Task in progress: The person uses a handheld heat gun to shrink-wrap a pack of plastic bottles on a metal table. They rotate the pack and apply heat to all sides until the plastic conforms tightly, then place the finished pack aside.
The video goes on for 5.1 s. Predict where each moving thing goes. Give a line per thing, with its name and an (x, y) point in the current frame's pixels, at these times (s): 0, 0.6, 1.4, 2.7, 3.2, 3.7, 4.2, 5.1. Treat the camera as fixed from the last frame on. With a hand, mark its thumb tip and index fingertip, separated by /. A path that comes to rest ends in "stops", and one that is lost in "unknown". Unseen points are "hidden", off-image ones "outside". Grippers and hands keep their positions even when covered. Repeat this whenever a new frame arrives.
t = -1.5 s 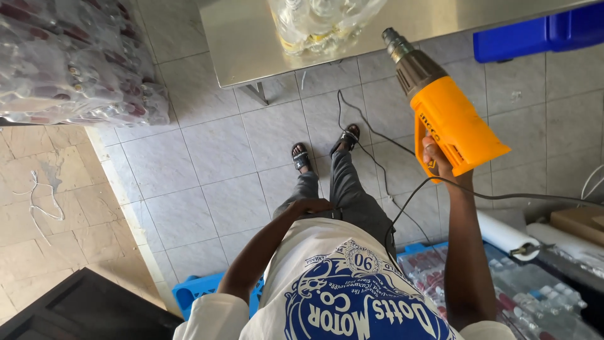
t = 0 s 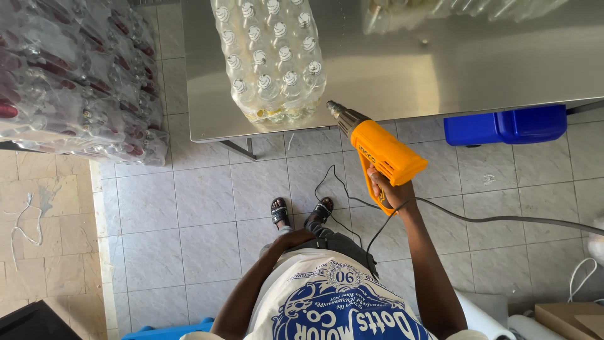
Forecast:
orange corded heat gun: (379, 151) (373, 157) (273, 178) (359, 172) (590, 148) outside outside outside
left hand: (321, 237)/(321, 241) (327, 228)/(327, 235) (300, 235)/(303, 238) (277, 229)/(281, 229) (301, 176)/(306, 176) (400, 132)/(402, 136) (496, 72)/(498, 74) outside
right hand: (368, 172)/(368, 167) (366, 184)/(366, 187) (277, 206)/(284, 213) (344, 195)/(342, 186) (546, 172)/(558, 158) outside outside outside

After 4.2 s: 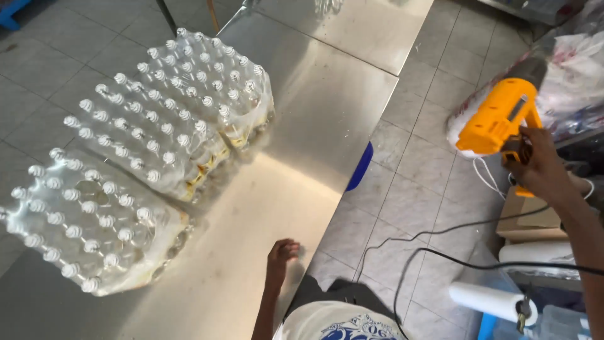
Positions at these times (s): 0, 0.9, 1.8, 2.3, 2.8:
orange corded heat gun: (505, 115) (461, 143) (355, 246) (301, 211) (279, 190)
left hand: (290, 246)/(293, 242) (367, 149)/(352, 133) (351, 168)/(355, 161) unknown
right hand: (506, 162)/(520, 128) (465, 163)/(465, 160) (358, 268)/(357, 257) (298, 221)/(298, 216) (324, 262)/(322, 258)

